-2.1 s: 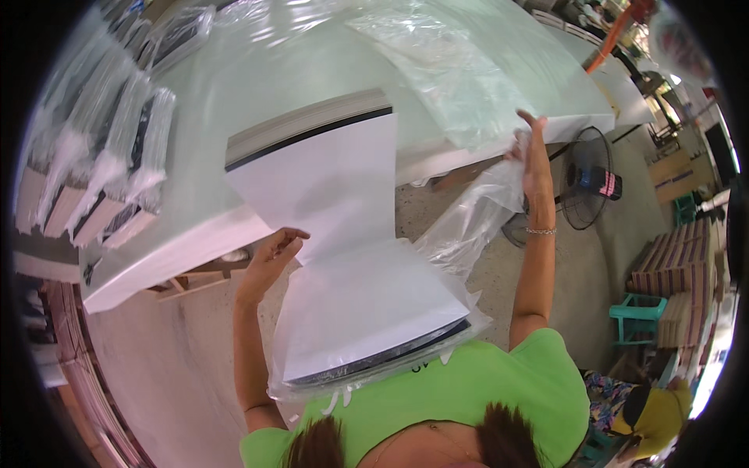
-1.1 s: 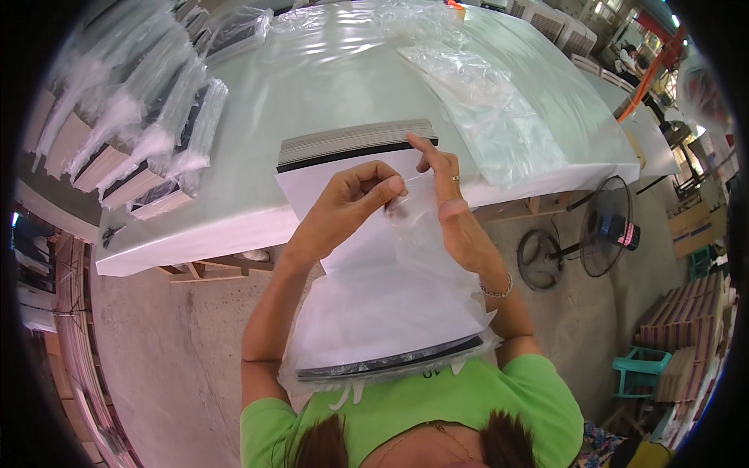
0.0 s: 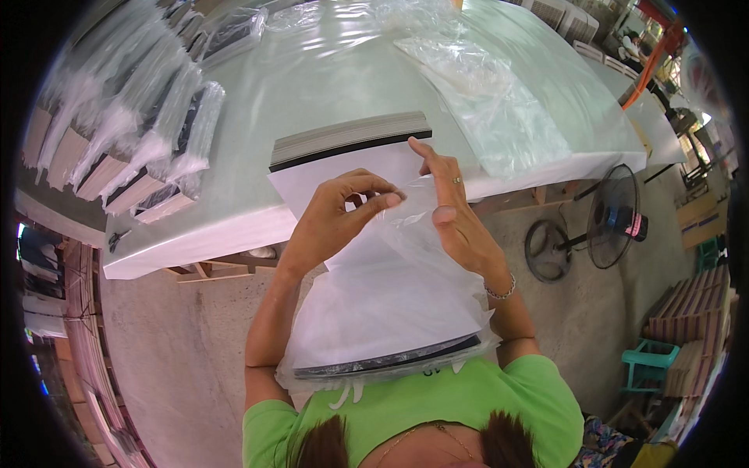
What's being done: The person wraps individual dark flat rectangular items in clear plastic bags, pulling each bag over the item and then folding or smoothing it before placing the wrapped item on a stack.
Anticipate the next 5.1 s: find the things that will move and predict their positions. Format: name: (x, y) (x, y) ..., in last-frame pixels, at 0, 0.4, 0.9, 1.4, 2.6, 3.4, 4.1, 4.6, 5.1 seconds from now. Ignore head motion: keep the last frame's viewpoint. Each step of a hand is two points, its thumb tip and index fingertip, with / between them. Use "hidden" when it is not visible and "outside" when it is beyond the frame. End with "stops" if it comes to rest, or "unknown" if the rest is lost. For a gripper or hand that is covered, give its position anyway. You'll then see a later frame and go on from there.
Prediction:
clear plastic bag: (415, 240) (407, 236) (359, 211) (329, 241) (350, 202) (295, 183) (378, 311) (392, 312) (387, 319)
flat black and white board: (357, 199) (357, 199) (357, 199) (357, 199) (357, 199) (345, 214) (382, 311) (393, 312) (387, 318)
left hand: (397, 198)/(392, 199) (397, 202)/(396, 208) (330, 181)/(336, 185) (321, 187)/(348, 195) (286, 247)/(298, 227) (273, 219)/(281, 177) (315, 289)/(324, 281) (329, 264)/(328, 256) (314, 278)/(314, 271)
right hand: (446, 209)/(421, 144) (434, 206)/(414, 154) (450, 186)/(453, 178) (430, 212)/(414, 205) (524, 177)/(472, 157) (472, 167)/(454, 136) (445, 258)/(438, 251) (434, 250)/(433, 243) (490, 132)/(492, 127)

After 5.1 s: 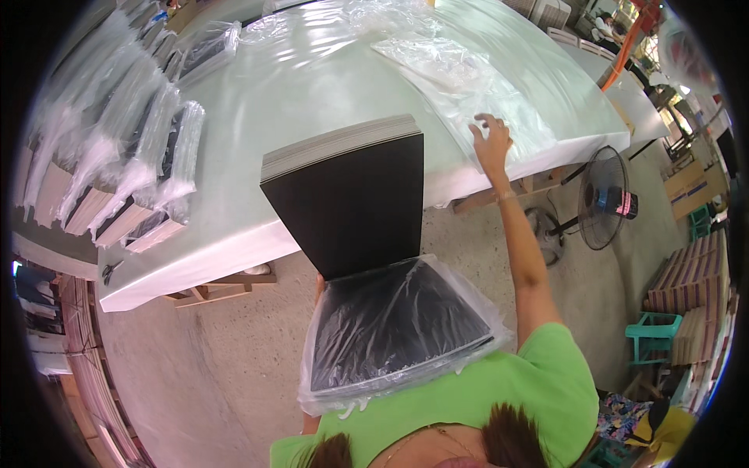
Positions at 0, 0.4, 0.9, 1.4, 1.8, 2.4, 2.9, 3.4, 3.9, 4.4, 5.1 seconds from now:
clear plastic bag: hidden hidden hidden (476, 114) (451, 183) (395, 204) (411, 194) (394, 226) (384, 227) (394, 222) (467, 254)
clear plastic bag: hidden hidden hidden (476, 114) (451, 183) (406, 201) (419, 198) (394, 226) (389, 223) (507, 266) (503, 249)
left hand: (313, 291)/(312, 284) (305, 306)/(305, 299) (294, 316)/(296, 309) (256, 288)/(257, 279) (389, 222)/(352, 159) (313, 220)/(346, 215) (350, 227)/(351, 229) (367, 224)/(370, 225) (336, 211)/(352, 209) (265, 207)/(284, 194) (422, 247)/(418, 238)
right hand: (475, 128)/(477, 123) (480, 106)/(486, 105) (474, 99)/(476, 102) (483, 74)/(484, 76) (433, 144)/(433, 144) (467, 106)/(455, 117) (465, 143)/(467, 136) (373, 251)/(379, 213) (407, 213)/(407, 208) (568, 284)/(565, 282) (426, 264)/(429, 237)

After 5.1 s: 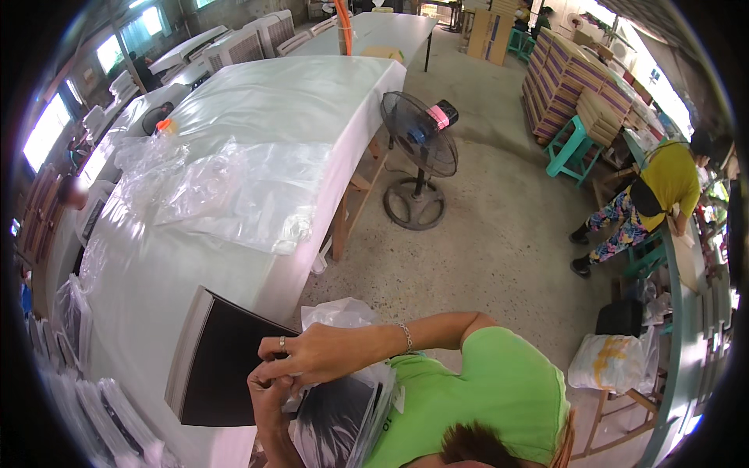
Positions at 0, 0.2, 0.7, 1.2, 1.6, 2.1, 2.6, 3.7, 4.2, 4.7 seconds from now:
clear plastic bag: (322, 345) (312, 353) (305, 362) (282, 370) (286, 407) (278, 391) (278, 396) (193, 414) (190, 445) (304, 418)
clear plastic bag: (339, 316) (331, 316) (322, 331) (309, 359) (315, 397) (339, 365) (331, 368) (293, 351) (288, 345) (338, 323)
flat black and white board: (234, 363) (234, 363) (234, 363) (234, 363) (234, 363) (234, 363) (234, 363) (234, 363) (271, 377) (329, 393)
left hand: (289, 373)/(283, 367) (286, 373)/(281, 366) (257, 383)/(273, 366) (240, 402)/(238, 405) (255, 402)/(261, 391) (240, 422)/(264, 407) (236, 418)/(251, 401) (208, 429)/(185, 416) (228, 453)/(199, 434) (295, 444)/(294, 434)
right hand: (299, 387)/(278, 373) (295, 376)/(279, 374) (288, 386)/(279, 384) (297, 321)/(292, 316) (309, 400)/(306, 393) (294, 299)/(282, 314) (292, 285)/(280, 297) (261, 285)/(252, 279) (263, 295)/(235, 292) (338, 331)/(336, 330)

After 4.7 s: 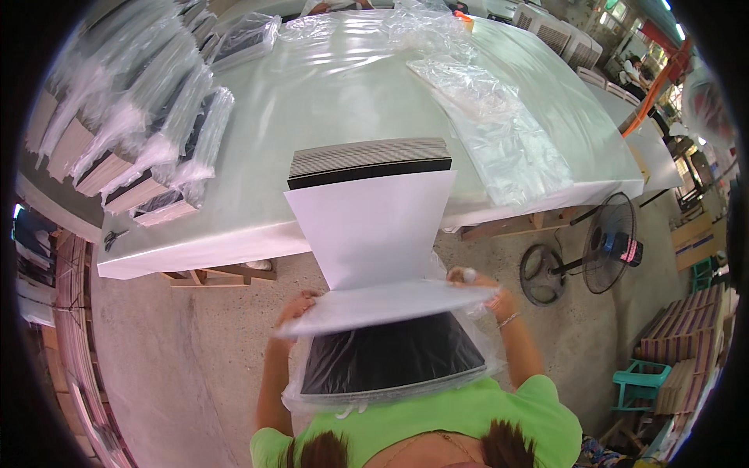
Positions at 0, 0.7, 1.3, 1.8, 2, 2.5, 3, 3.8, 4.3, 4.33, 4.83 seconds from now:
clear plastic bag: (386, 307) (384, 333) stops
clear plastic bag: (459, 278) (460, 236) (395, 245) (356, 246) (354, 244) (363, 254) (362, 253) (325, 248) (349, 248) (354, 247) (376, 264)
flat black and white board: (386, 307) (385, 332) stops
left hand: (311, 303)/(318, 296) (418, 265)/(419, 245) (315, 199)/(326, 205) (317, 199)/(325, 206) (344, 204)/(330, 179) (346, 215)/(342, 206) (356, 221)/(356, 231) (384, 238)/(378, 239) (352, 214)/(364, 222) (345, 212)/(356, 219) (374, 240)/(377, 227)
right hand: (454, 283)/(449, 280) (519, 177)/(473, 149) (419, 216)/(426, 166) (418, 190)/(413, 201) (407, 193)/(403, 205) (424, 176)/(417, 196) (413, 190)/(413, 180) (394, 238)/(388, 226) (421, 231)/(427, 231) (430, 231)/(436, 231) (406, 231)/(405, 229)

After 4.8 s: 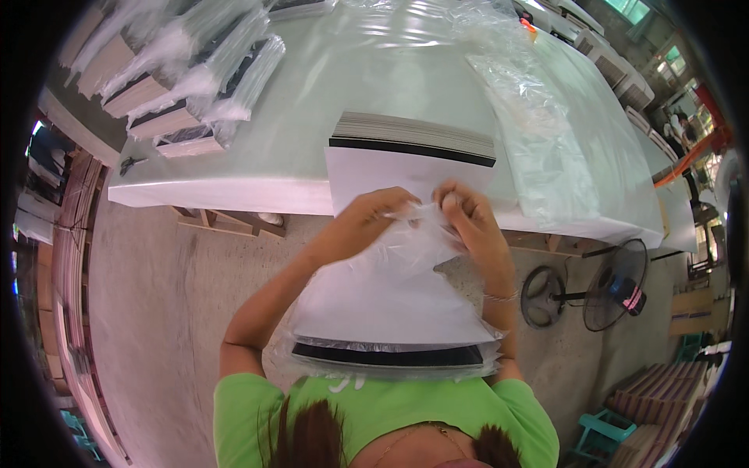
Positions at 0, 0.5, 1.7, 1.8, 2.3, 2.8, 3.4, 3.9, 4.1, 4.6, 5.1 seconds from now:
clear plastic bag: (404, 240) (441, 242) (416, 198) (410, 193) (416, 202) (401, 298) (397, 323) stops
clear plastic bag: hidden hidden hidden hidden hidden hidden hidden hidden hidden (540, 158) (484, 240)
clear plastic bag: hidden hidden hidden hidden hidden hidden hidden hidden hidden (540, 158) (498, 248)
flat black and white board: (401, 201) (401, 201) (401, 201) (401, 201) (404, 231) (401, 298) (397, 323) stops
left hand: (408, 216)/(413, 204) (344, 226)/(378, 222) (328, 184)/(323, 148) (323, 173)/(322, 146) (315, 189)/(326, 166) (328, 262)/(334, 253) (339, 248)/(341, 239) (317, 255)/(319, 248) (302, 241)/(304, 231) (331, 185)/(339, 174) (452, 224)/(458, 221)
right hand: (441, 215)/(439, 214) (535, 214)/(514, 187) (505, 228)/(504, 206) (499, 216)/(501, 194) (514, 197)/(516, 177) (469, 270)/(464, 263) (515, 204)/(516, 199) (551, 160)/(552, 165) (526, 156)/(538, 155) (570, 137)/(571, 137) (555, 189)/(551, 189)

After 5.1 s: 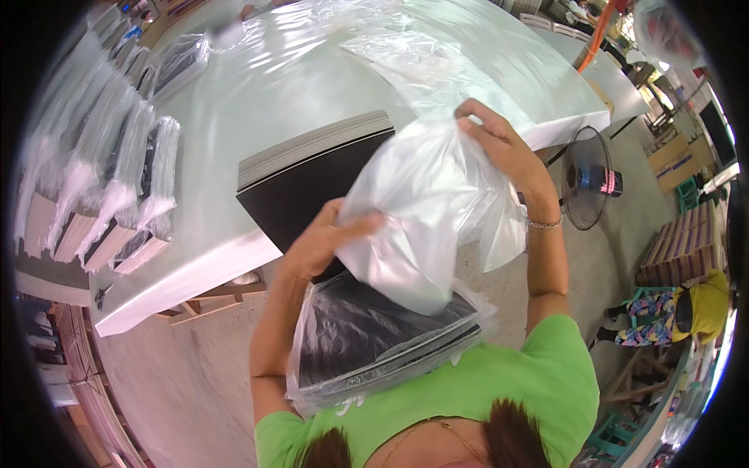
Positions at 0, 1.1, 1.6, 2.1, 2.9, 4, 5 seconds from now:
clear plastic bag: (415, 211) (365, 207) (383, 218) (374, 243) (384, 240) (400, 208) (356, 206)
clear plastic bag: (433, 211) (368, 206) (408, 214) (502, 219) (455, 267) (487, 281) (429, 239)
left hand: (375, 214)/(385, 206) (359, 224)/(364, 229) (314, 219)/(329, 216) (330, 228)/(336, 233) (317, 209)/(303, 194) (349, 213)/(343, 192) (259, 221)/(247, 213)
right hand: (460, 126)/(458, 128) (370, 245)/(370, 206) (441, 202)/(434, 189) (559, 168)/(545, 169) (422, 202)/(417, 194) (511, 195)/(474, 195) (447, 201)/(450, 174)

